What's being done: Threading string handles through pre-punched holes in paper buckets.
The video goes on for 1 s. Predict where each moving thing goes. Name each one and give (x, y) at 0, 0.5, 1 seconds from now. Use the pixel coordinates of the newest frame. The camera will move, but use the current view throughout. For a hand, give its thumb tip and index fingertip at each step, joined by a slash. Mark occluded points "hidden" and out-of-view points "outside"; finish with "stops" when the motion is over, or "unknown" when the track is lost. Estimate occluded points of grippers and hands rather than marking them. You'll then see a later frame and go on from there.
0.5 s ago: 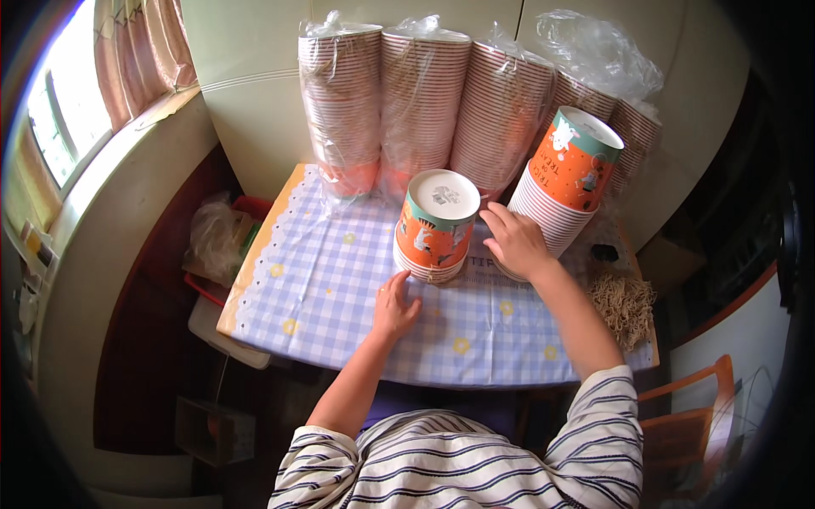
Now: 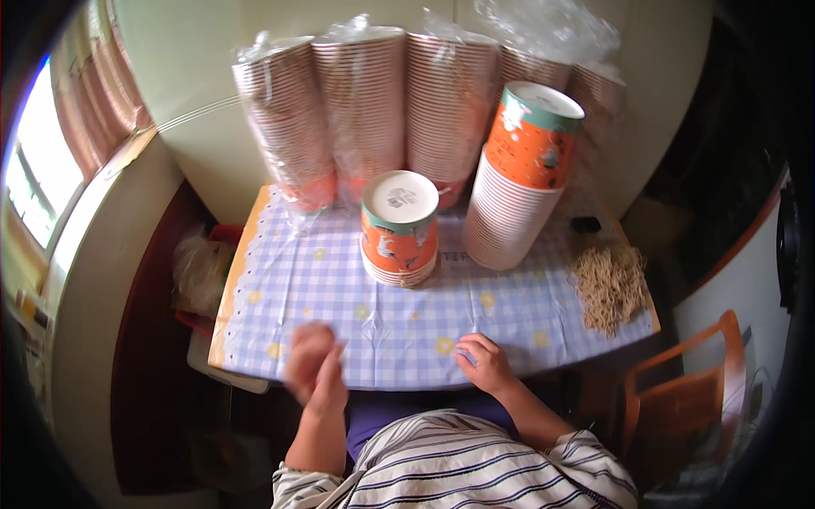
left hand: (342, 356)/(336, 358) outside outside
right hand: (458, 354)/(460, 345) (421, 339)/(423, 329) (455, 394)/(454, 389)

